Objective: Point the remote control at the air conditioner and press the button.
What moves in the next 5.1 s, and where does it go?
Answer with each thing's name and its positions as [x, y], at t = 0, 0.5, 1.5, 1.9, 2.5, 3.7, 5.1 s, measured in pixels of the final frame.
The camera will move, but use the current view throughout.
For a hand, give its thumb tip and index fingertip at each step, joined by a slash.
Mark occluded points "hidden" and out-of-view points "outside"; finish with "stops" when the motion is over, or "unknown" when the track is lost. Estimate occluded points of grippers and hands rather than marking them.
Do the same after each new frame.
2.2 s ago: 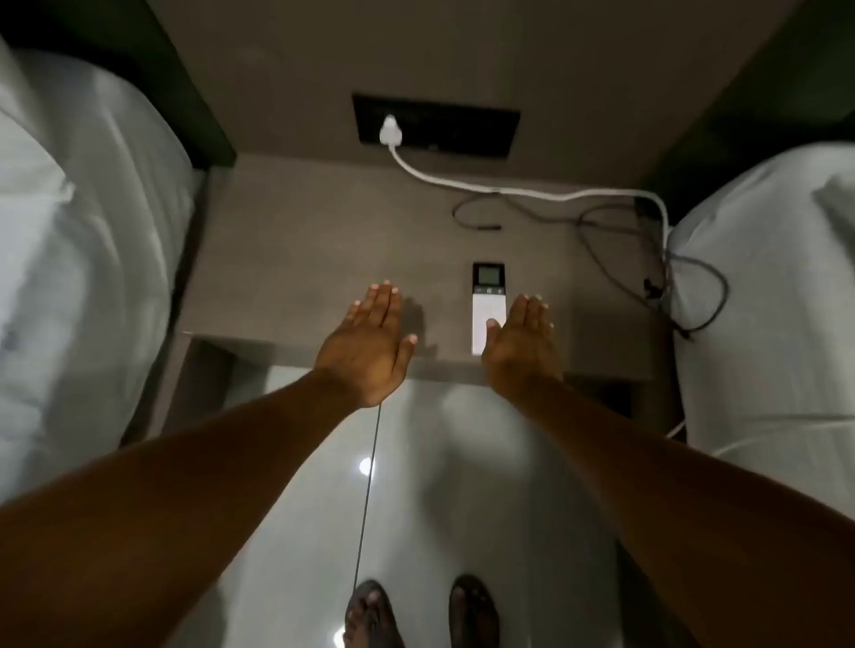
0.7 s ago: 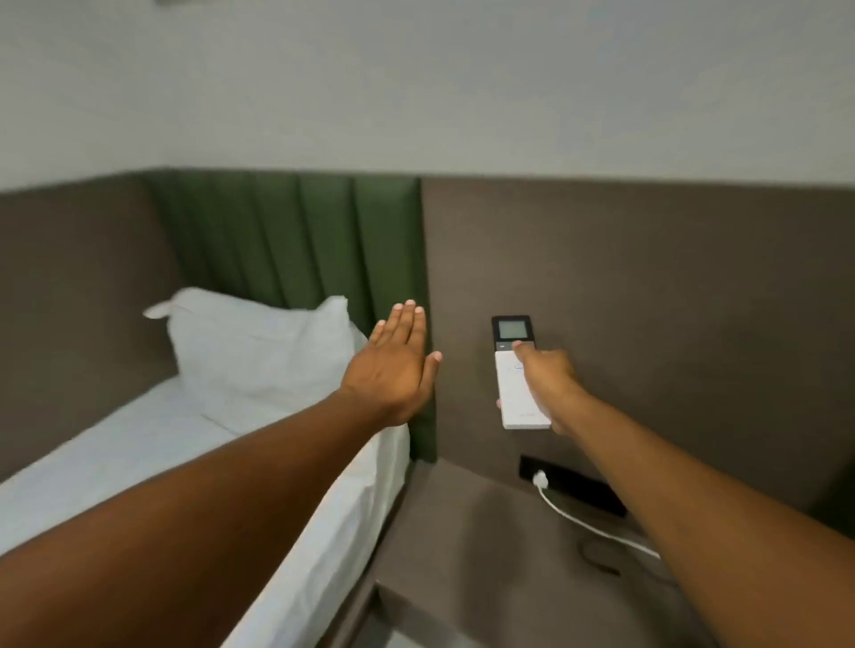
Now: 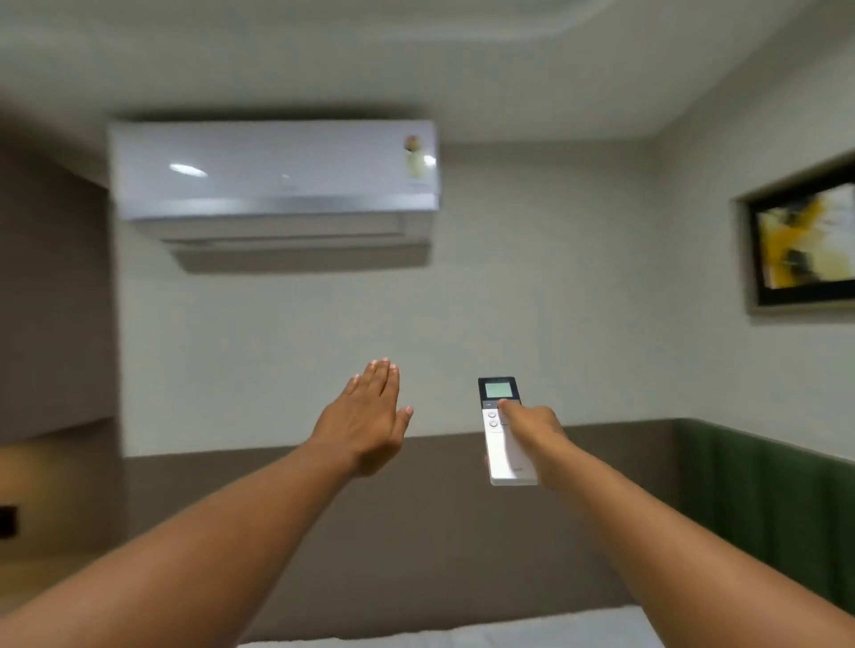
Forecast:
white and black remote control: [506, 430] [307, 368] [337, 345] [343, 344] [342, 338] [330, 339] [330, 338]
left hand: [405, 400]/[390, 359] [222, 344]/[209, 299] [254, 336]/[241, 291] [258, 341]/[246, 296] [259, 340]/[247, 295] [236, 337]/[226, 290] [235, 338]/[225, 291]
right hand: [504, 410]/[501, 426] [317, 352]/[308, 363] [344, 333]/[336, 340] [349, 330]/[341, 339] [348, 327]/[344, 336] [336, 329]/[333, 336] [337, 327]/[334, 334]

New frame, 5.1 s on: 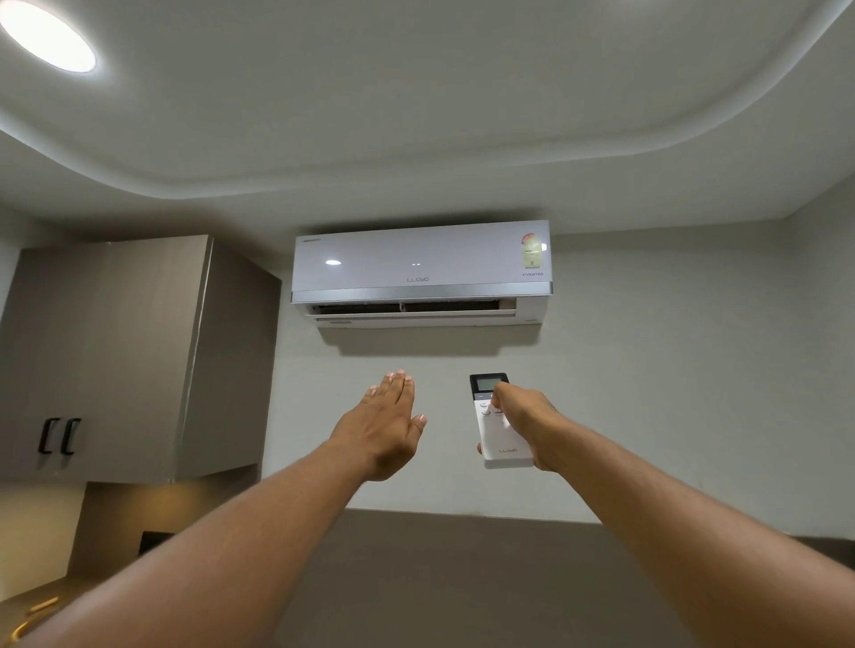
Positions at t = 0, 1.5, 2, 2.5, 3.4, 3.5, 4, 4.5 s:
left hand: [419, 413]/[408, 374] [417, 413]/[404, 374] [414, 415]/[402, 375] [412, 415]/[399, 375] [404, 416]/[392, 376] stops

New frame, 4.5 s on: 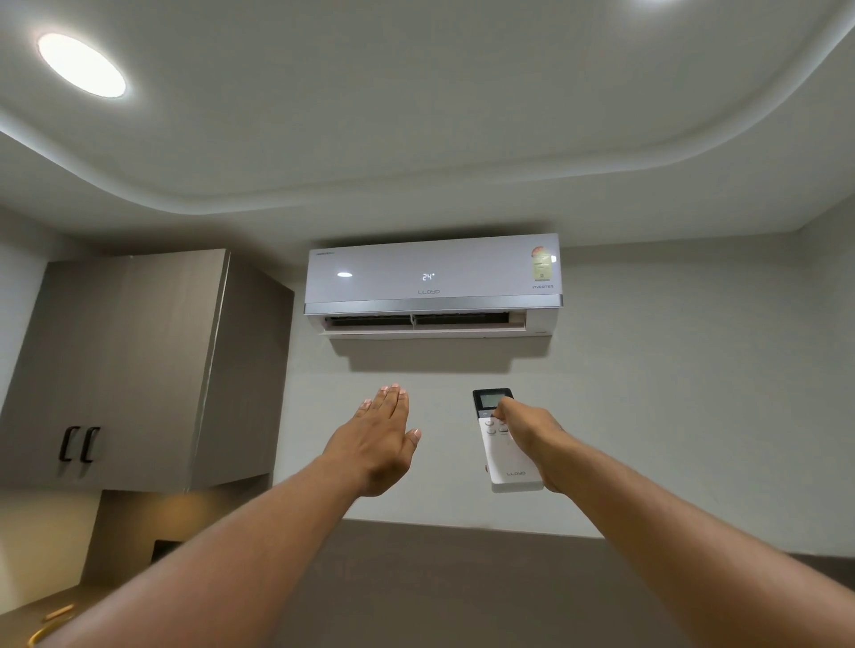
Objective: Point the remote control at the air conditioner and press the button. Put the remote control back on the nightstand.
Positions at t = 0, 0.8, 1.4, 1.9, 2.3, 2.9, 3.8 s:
white and black remote control: [505, 438] [502, 437] [592, 451] outside hidden hidden hidden
left hand: [414, 427]/[402, 388] [415, 427]/[402, 388] [509, 446]/[489, 404] outside unknown
right hand: [501, 422]/[495, 436] [466, 419]/[490, 431] [555, 443]/[574, 441] outside unknown

